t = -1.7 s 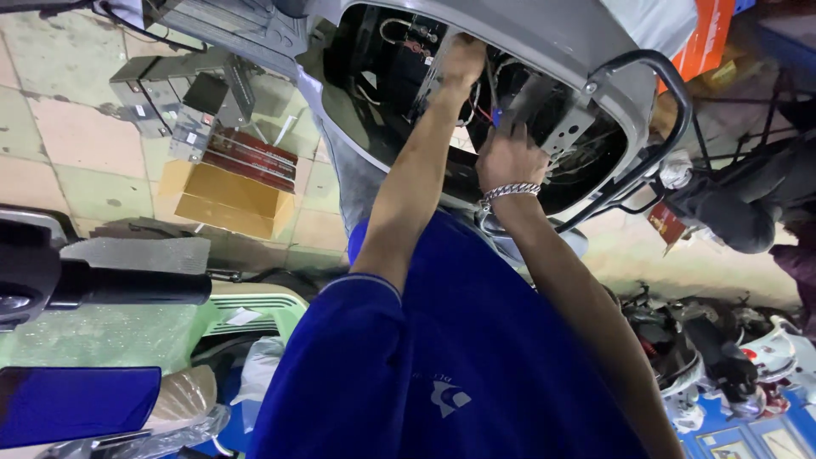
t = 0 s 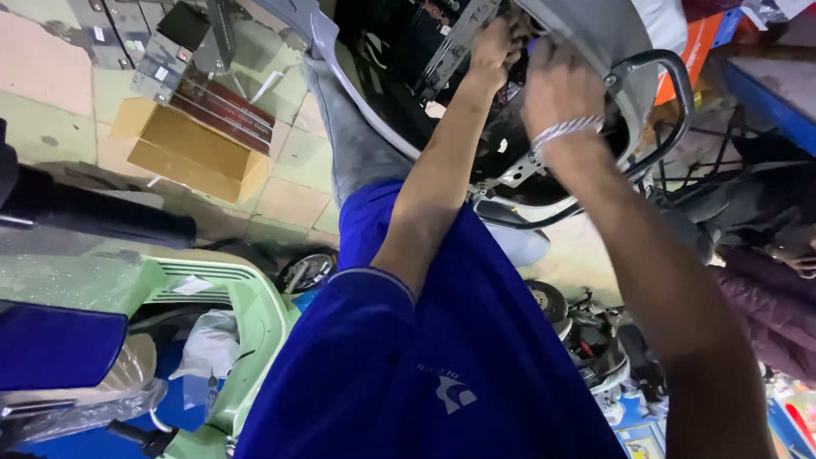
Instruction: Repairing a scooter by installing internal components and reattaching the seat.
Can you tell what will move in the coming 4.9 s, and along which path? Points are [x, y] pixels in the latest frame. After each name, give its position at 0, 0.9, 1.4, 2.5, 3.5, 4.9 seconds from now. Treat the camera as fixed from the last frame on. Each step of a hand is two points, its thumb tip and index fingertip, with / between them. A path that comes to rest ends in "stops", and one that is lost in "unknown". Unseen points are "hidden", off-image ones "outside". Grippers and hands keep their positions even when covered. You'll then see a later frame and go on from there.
blue-handled screwdriver: [535, 48] [566, 51] [538, 57] [489, 191] [433, 162] [398, 158]
left hand: [512, 32]/[496, 37] [530, 7]/[516, 25] unknown
right hand: [547, 82]/[549, 44] [577, 46]/[587, 39] [534, 67]/[548, 85] [501, 211]/[496, 209] [430, 191]/[439, 176] [397, 165]/[408, 158]

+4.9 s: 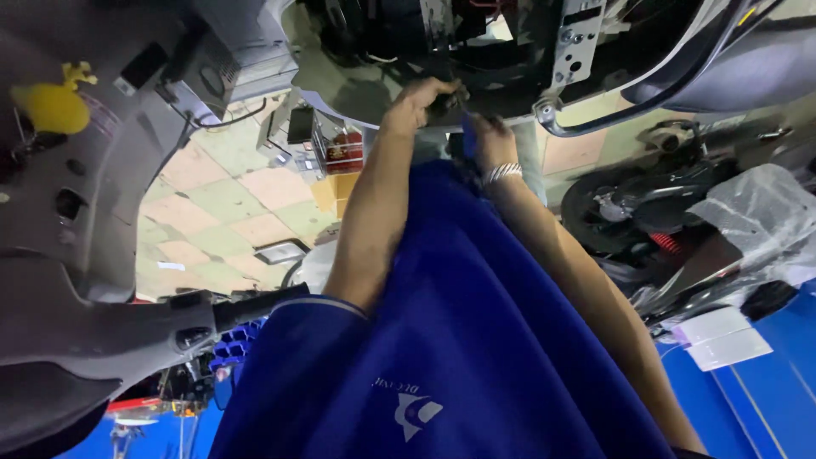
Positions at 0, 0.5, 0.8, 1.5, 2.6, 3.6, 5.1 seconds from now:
blue-handled screwdriver: [467, 125] [469, 119] [453, 122] [462, 107] [473, 111] [458, 119] [469, 110]
left hand: [465, 83]/[460, 92] [460, 79]/[460, 82] [465, 69]/[450, 84] [427, 45]/[437, 33] [432, 46]/[439, 27] [469, 65]/[462, 76] [466, 59]/[463, 58]
right hand: [468, 133]/[478, 116] [475, 148]/[487, 126] [462, 137]/[470, 132] [471, 142]/[481, 122] [488, 137]/[493, 132] [466, 143]/[466, 123] [481, 118]/[490, 130]

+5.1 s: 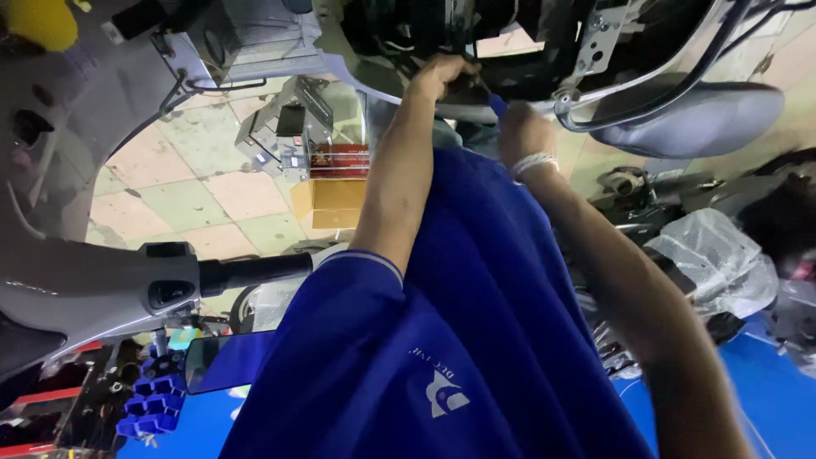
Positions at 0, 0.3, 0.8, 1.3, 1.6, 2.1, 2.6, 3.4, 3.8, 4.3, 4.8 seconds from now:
right hand: [506, 109]/[512, 123] [507, 119]/[511, 113] [511, 107]/[515, 122] [521, 102]/[528, 114] [493, 116]/[506, 116] [498, 104]/[505, 115] [498, 106]/[500, 117] [490, 114]/[497, 85] [485, 102]/[488, 95] [501, 104]/[508, 98] [474, 103]/[484, 105]

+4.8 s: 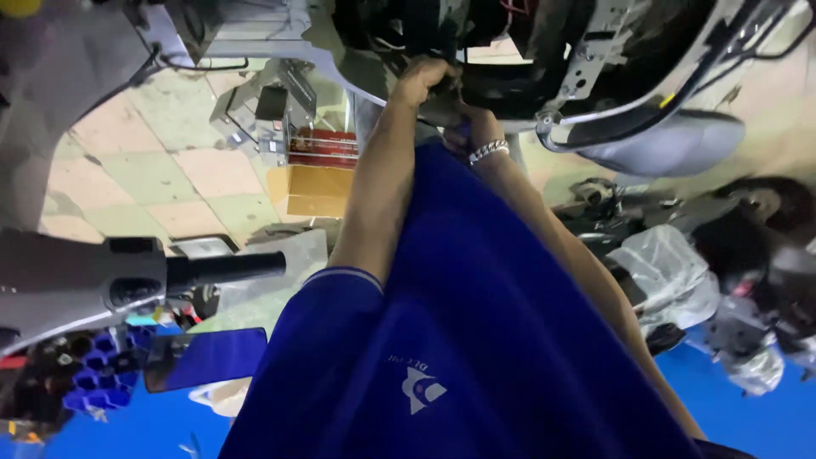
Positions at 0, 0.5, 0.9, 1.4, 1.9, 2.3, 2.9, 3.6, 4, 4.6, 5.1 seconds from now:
blue-handled screwdriver: [464, 121] [512, 17] outside outside outside outside outside outside outside outside outside
left hand: [460, 73]/[457, 71] outside outside outside outside outside outside outside outside outside outside
right hand: [455, 113]/[465, 116] [508, 30]/[515, 21] [526, 21]/outside outside outside [517, 30]/[508, 34] [484, 93]/[490, 97] [462, 92]/[476, 86] [459, 90]/[473, 85] [467, 92]/[479, 88] [473, 91]/[483, 89]

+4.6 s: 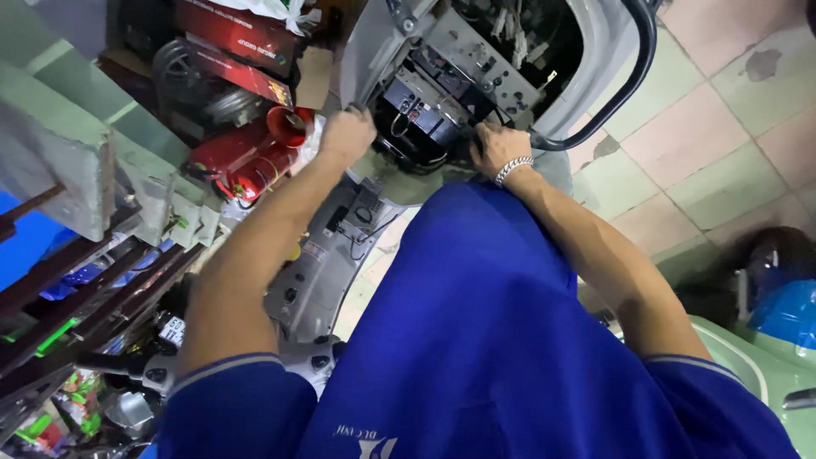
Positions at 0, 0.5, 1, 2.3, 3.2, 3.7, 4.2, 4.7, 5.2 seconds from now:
blue-handled screwdriver: [361, 111] [360, 104] [354, 113] [364, 112] [384, 102] [381, 110] [379, 118] [372, 117] [390, 141]
left hand: [363, 121]/[359, 107] [363, 119]/[362, 101] [353, 131]/[353, 116] [367, 105]/[370, 111] [365, 117]/[384, 91] [366, 124]/[363, 112] [378, 123]/[380, 129] [366, 112]/[370, 115] [394, 146]/[376, 139]
right hand: [471, 146]/[482, 135] [473, 143]/[483, 134] [471, 143]/[481, 136] [473, 140]/[484, 133] [472, 144]/[482, 135] [472, 147]/[484, 139] [479, 151]/[487, 144] [481, 155]/[479, 131] [494, 145]/[496, 135]

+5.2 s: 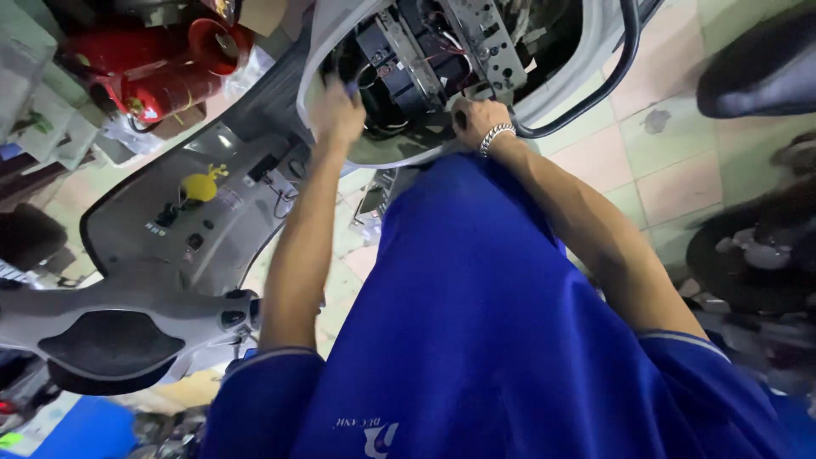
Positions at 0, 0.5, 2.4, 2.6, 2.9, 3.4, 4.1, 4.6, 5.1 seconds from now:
blue-handled screwdriver: [352, 91] [326, 200] hidden hidden hidden hidden hidden hidden hidden
black scooter seat: [761, 70] [761, 70] hidden [796, 90] outside outside [464, 132] [468, 77] [449, 71]
left hand: [356, 96]/[337, 83] [345, 206]/[337, 203] unknown
right hand: [455, 125]/[458, 116] [466, 111]/[473, 101] unknown

